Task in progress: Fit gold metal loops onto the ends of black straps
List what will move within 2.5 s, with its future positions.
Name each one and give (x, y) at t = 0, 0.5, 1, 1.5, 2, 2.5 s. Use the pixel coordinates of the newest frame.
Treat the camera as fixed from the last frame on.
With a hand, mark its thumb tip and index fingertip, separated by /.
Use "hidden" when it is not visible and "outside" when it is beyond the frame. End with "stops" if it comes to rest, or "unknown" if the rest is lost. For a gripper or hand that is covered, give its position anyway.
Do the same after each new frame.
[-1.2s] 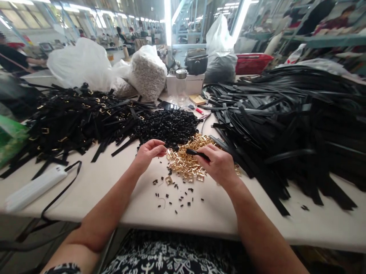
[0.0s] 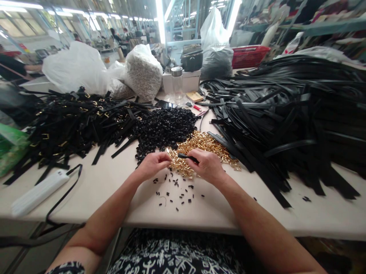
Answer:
short black strap: (190, 158) (187, 161) (187, 160) (185, 161) (180, 161) (176, 158)
left hand: (169, 164)/(172, 164) (173, 155)/(172, 154) (176, 155)/(175, 153) (176, 157)/(175, 153) (179, 158)/(178, 156) (180, 159)/(178, 156)
right hand: (188, 159)/(189, 161) (184, 160)/(185, 162) (183, 160)/(183, 161) (184, 164)/(183, 165) (179, 166)/(178, 166) (176, 166)/(181, 173)

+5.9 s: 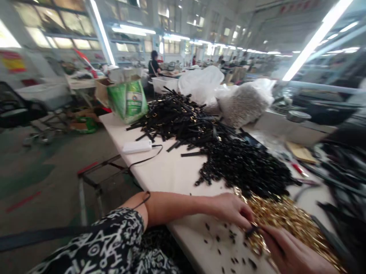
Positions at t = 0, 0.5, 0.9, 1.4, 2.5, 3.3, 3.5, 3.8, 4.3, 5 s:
short black strap: (260, 231) (268, 219) (281, 209) (252, 195) (260, 200) (268, 201) (272, 202) (266, 201) (264, 206) (260, 203)
gold metal buckle: (252, 231) (264, 222) (273, 227) hidden hidden hidden hidden hidden hidden hidden
small black keeper loop: hidden hidden hidden hidden (204, 181) (257, 201) (262, 209) (267, 213) (264, 218) (263, 218)
left hand: (249, 228)/(252, 228) (267, 227)/(262, 226) (272, 234)/(270, 235) (269, 232)/(265, 225) (203, 182)/(204, 185) (261, 209)/(247, 200) (269, 217)/(254, 209) (267, 215)/(256, 210) (268, 223)/(261, 214) (267, 226)/(266, 220)

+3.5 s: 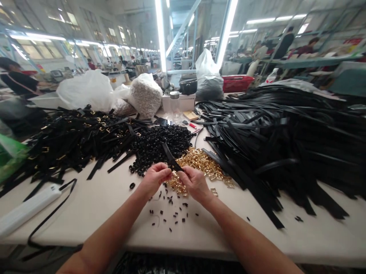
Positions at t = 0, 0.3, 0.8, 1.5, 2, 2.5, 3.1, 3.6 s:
short black strap: (172, 159) (171, 160) (172, 164) (171, 164) (171, 157) (172, 164) (164, 166) (168, 166)
small black keeper loop: (169, 167) (173, 168) (174, 172) (176, 172) hidden hidden hidden hidden
left hand: (172, 170)/(167, 171) (171, 169)/(169, 170) (173, 174)/(172, 171) (177, 175)/(177, 172) (180, 176)/(181, 175) (176, 173)/(177, 169) (175, 174)/(175, 173) (169, 166)/(167, 166)

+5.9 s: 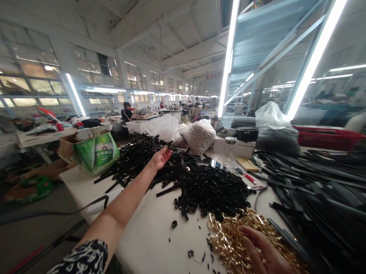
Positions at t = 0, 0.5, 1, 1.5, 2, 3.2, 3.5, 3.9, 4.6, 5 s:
short black strap: hidden (285, 234) (289, 234) (237, 237) (234, 244) (237, 243) (238, 245) (243, 244) stops
small black keeper loop: (174, 224) (174, 224) (174, 224) (174, 224) (174, 224) (174, 224) (174, 224) (174, 224) (183, 221) (221, 232)
left hand: (167, 150)/(168, 150) (202, 194)/(199, 184) (219, 222)/(218, 209) (225, 226)/(223, 218) (226, 230)/(225, 222) (223, 227)/(221, 235) (228, 232)/(223, 239) (204, 207)/(202, 210) (185, 228)/(183, 228) (225, 227)/(222, 230)
right hand: (249, 238)/(245, 227) (298, 239)/(293, 239) (299, 250)/(302, 252) (251, 241)/(257, 259) (232, 245)/(231, 240) (236, 246)/(236, 245) (232, 245)/(231, 238) (239, 242)/(241, 247) (238, 244)/(239, 249) (240, 243)/(239, 245)

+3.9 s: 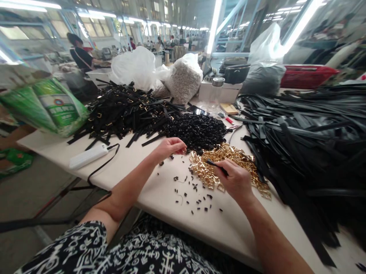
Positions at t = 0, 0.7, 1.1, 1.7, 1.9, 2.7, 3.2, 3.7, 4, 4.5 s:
short black strap: (217, 167) (215, 168) (217, 167) (210, 165) (210, 166) (214, 170) (210, 165) (207, 167) (216, 164) (218, 162)
small black keeper loop: (161, 164) (169, 161) (201, 162) (202, 161) (201, 163) (202, 166) (201, 164) (200, 165) (173, 153) hidden
left hand: (187, 147)/(185, 150) (171, 165)/(169, 165) (204, 158)/(201, 161) (204, 162)/(203, 159) (204, 163)/(203, 160) (207, 168)/(208, 165) (205, 166)/(206, 165) (202, 164)/(202, 165) (176, 151)/(177, 152) (188, 133)/(186, 125)
right hand: (214, 166)/(215, 169) (213, 167)/(213, 170) (215, 166)/(214, 168) (212, 166)/(213, 171) (211, 167)/(210, 170) (208, 169)/(207, 170) (213, 167)/(212, 170) (212, 168)/(212, 172) (218, 164)/(218, 168) (219, 163)/(218, 166)

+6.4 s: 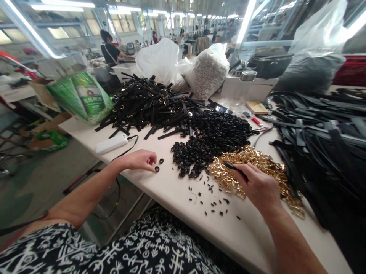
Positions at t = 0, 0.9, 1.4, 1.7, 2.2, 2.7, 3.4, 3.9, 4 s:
short black strap: (236, 170) (234, 169) (234, 171) (232, 172) (230, 170) (226, 172) (229, 176) (244, 163) (244, 164)
small black keeper loop: (157, 169) (157, 169) (159, 170) (187, 163) (220, 165) (220, 171) (223, 174) hidden hidden
left hand: (154, 169)/(155, 165) (161, 160)/(169, 161) (154, 172)/(159, 173) (186, 165)/(187, 162) (222, 168)/(220, 166) (224, 173)/(224, 171) (223, 173)/(218, 175) (212, 151)/(211, 153) (206, 145)/(205, 145)
right hand: (233, 169)/(234, 167) (232, 170)/(232, 168) (233, 171)/(232, 169) (230, 172)/(228, 170) (232, 171)/(228, 171) (229, 174)/(228, 178) (222, 177)/(223, 172) (246, 169)/(240, 163) (245, 167)/(242, 162)

